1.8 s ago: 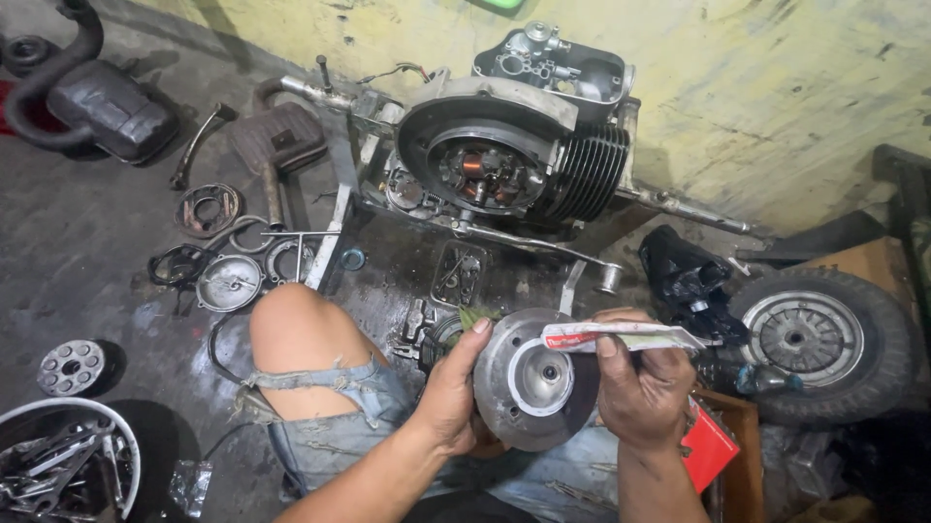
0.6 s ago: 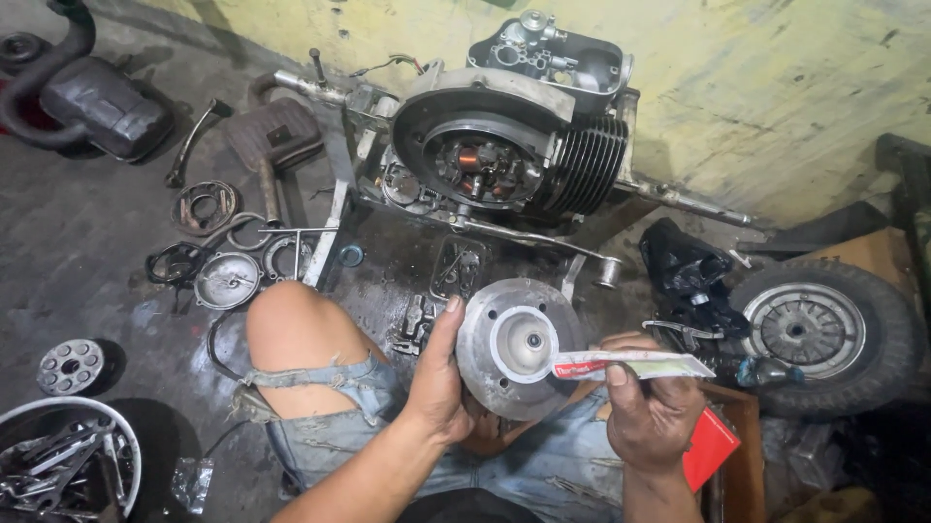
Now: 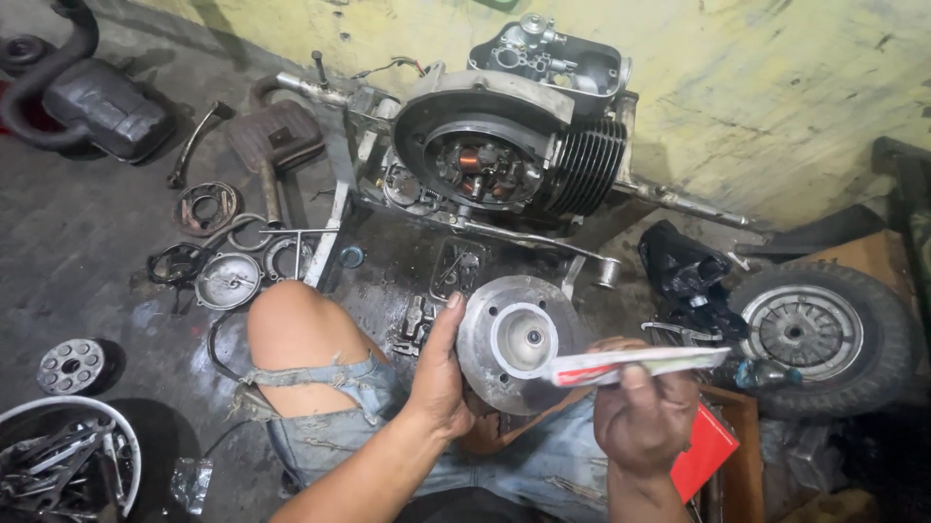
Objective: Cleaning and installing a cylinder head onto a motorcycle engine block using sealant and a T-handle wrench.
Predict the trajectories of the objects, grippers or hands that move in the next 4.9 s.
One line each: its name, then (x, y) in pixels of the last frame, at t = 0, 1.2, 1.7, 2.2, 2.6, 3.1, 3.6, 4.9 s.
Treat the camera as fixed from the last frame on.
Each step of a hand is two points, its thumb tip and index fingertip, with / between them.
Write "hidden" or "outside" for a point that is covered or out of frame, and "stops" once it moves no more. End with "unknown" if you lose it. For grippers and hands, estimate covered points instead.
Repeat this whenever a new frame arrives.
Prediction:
round metal cylinder head: (521, 344) (484, 335) (476, 337) (470, 352) (468, 358) (468, 359) (480, 366) (480, 366)
red and white sealant tube: (636, 365) (569, 308) (530, 316) (514, 328) (514, 330) (513, 326) (534, 300) (535, 381)
left hand: (456, 296)/(509, 301) (435, 290)/(462, 299) (445, 310)/(452, 317) (443, 341)/(440, 348) (440, 343)/(435, 346) (436, 336)/(433, 341) (498, 303)/(500, 296) (553, 380)/(535, 374)
right hand: (630, 372)/(614, 353) (573, 307)/(564, 287) (533, 314)/(528, 322) (514, 326)/(509, 330) (512, 327)/(507, 329) (511, 324)/(509, 326) (537, 299)/(528, 300) (562, 354)/(560, 325)

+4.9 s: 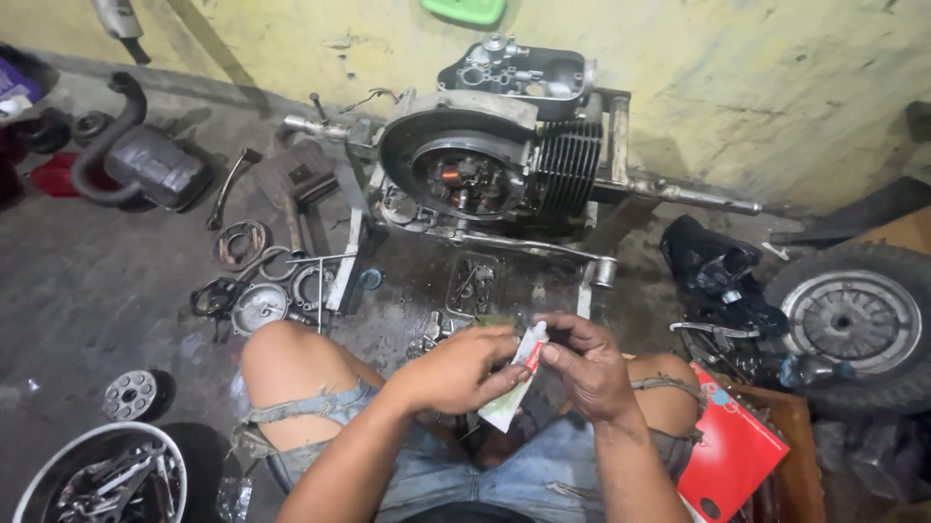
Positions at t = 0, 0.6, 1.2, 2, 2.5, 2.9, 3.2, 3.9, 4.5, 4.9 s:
red and white sealant tube: (515, 378) (549, 344) (598, 253) (600, 258) (602, 257) (605, 256) (608, 257) (604, 258) (603, 263) (604, 266)
left hand: (525, 374)/(513, 370) (573, 334)/(544, 336) (602, 251)/(594, 256) (603, 255)/(598, 261) (603, 252)/(602, 259) (606, 251)/(604, 260) (609, 252)/(607, 261) (604, 254)/(603, 264) stops
right hand: (543, 350)/(540, 321) (572, 316)/(575, 287) (687, 159)/(650, 146) (677, 147)/(623, 136) (674, 157)/(613, 153) (654, 163)/(614, 161) (675, 156)/(625, 155) (674, 156)/(630, 144) (655, 165)/(608, 155) (639, 194)/(612, 156)

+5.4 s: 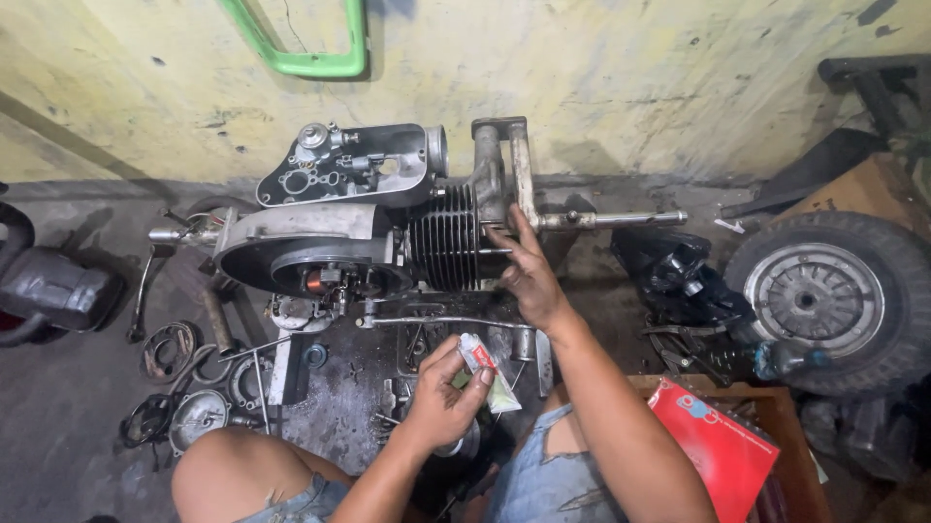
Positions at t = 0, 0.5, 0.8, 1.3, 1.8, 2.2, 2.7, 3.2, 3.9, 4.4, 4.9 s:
red and white sealant tube: (489, 372) (490, 371) (491, 372) (497, 366) (497, 369) (497, 370) (503, 365) (501, 365) (503, 378) (509, 385) (508, 389)
left hand: (486, 368)/(490, 374) (489, 369)/(492, 372) (490, 365)/(494, 370) (501, 367)/(504, 352) (501, 366)/(499, 366) (503, 367)/(495, 372) (509, 366)/(523, 341) (507, 366)/(523, 342) (509, 383)/(510, 372) (512, 387)/(509, 383) (512, 391)/(510, 389)
right hand: (509, 272)/(487, 233) (525, 268)/(489, 241) (520, 276)/(475, 270) (506, 331)/(490, 317) (506, 335)/(493, 319) (507, 336)/(495, 320) (504, 341)/(493, 313) (507, 343)/(497, 313) (499, 283)/(493, 245) (496, 289)/(489, 255) (498, 301)/(488, 266)

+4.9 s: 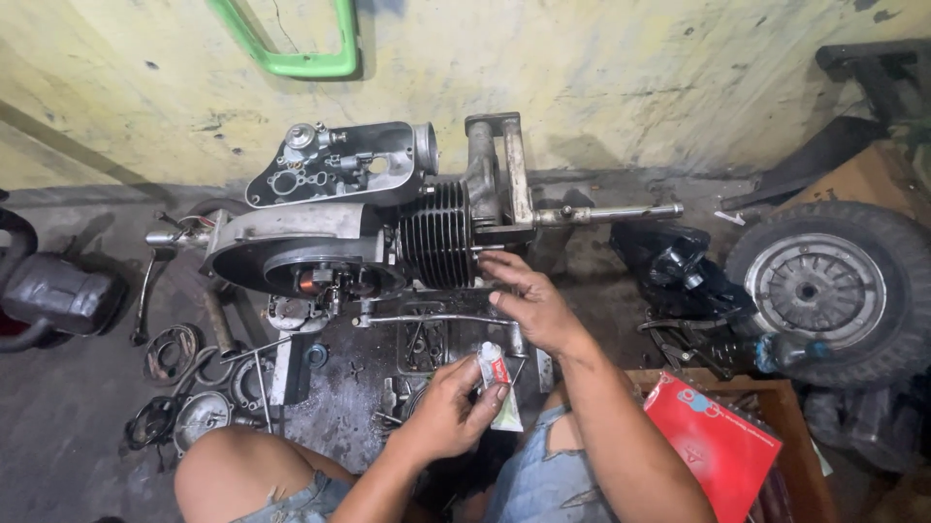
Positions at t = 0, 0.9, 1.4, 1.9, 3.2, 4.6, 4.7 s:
red and white sealant tube: (499, 385) (495, 384) (492, 384) (488, 387) (481, 391) stops
left hand: (503, 387)/(501, 385) (498, 386)/(495, 388) (495, 387)/(497, 381) (491, 389)/(493, 383) (484, 392)/(487, 388) (480, 389)/(481, 390) (479, 387)/(479, 388)
right hand: (491, 297)/(480, 263) (490, 279)/(481, 251) (494, 285)/(475, 277) (506, 285)/(494, 258) (496, 286)/(483, 234) (491, 260)/(475, 204) (492, 263)/(473, 207)

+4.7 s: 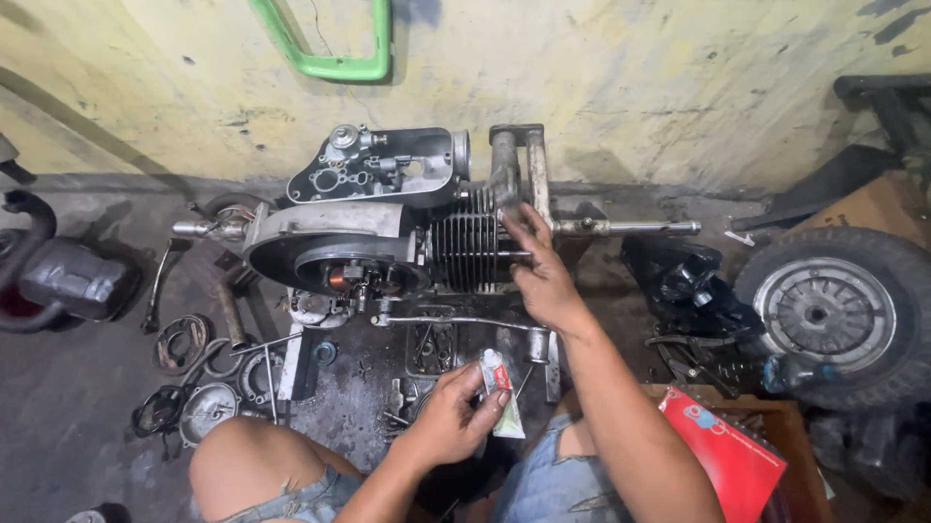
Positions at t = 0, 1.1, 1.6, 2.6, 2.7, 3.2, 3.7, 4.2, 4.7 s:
red and white sealant tube: (500, 392) (498, 392) (461, 413) (408, 470) (404, 467) (406, 479) (384, 472) (390, 486) (405, 401)
small white tube cap: hidden hidden hidden (360, 444) (364, 448) (375, 454) (367, 445) (372, 453) (391, 388)
left hand: (504, 391)/(503, 392) (501, 391)/(500, 392) (469, 438)/(468, 420) (364, 458)/(372, 435) (368, 463)/(376, 437) (381, 462)/(377, 451) (363, 449)/(375, 430) (370, 454)/(367, 444) (389, 387)/(394, 379)
right hand: (517, 270)/(502, 215) (523, 287)/(505, 266) (475, 416)/(481, 366) (411, 482)/(421, 422) (408, 482)/(421, 424) (402, 488)/(406, 451) (384, 489)/(400, 433) (378, 495)/(387, 459) (404, 408)/(412, 365)

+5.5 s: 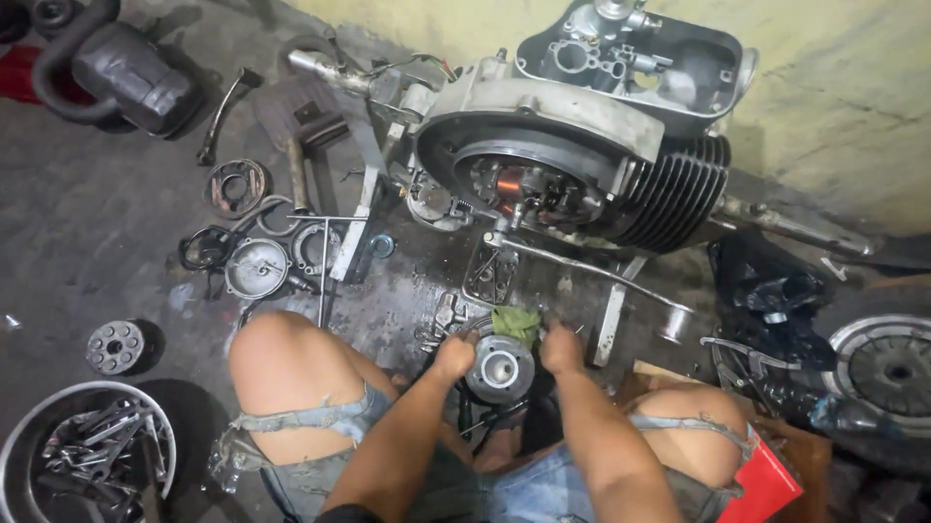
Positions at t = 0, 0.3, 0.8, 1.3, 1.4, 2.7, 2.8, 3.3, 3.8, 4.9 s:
round metal cylinder head: (499, 369) (494, 368) (493, 365) (496, 371) (498, 372) (680, 480) (685, 467) (735, 394) (834, 269) (775, 196)
green rag: (515, 323) (510, 322) (516, 321) (533, 330) stops
left hand: (473, 329)/(469, 335) (465, 333)/(464, 334) (457, 351)/(452, 363) (465, 352)/(465, 360) (469, 351)/(471, 356) (556, 398)/(595, 372) (559, 388)/(595, 366) (620, 339)/(646, 349) (666, 213)/(678, 131) (660, 189)/(665, 112)
right hand: (543, 337)/(547, 332) (534, 338)/(530, 334) (534, 322)/(545, 307) (525, 332)/(538, 336) (523, 333)/(537, 343) outside/(826, 449) outside/(854, 409) (884, 444)/(762, 342) (909, 272)/(892, 267) (813, 182)/(814, 196)

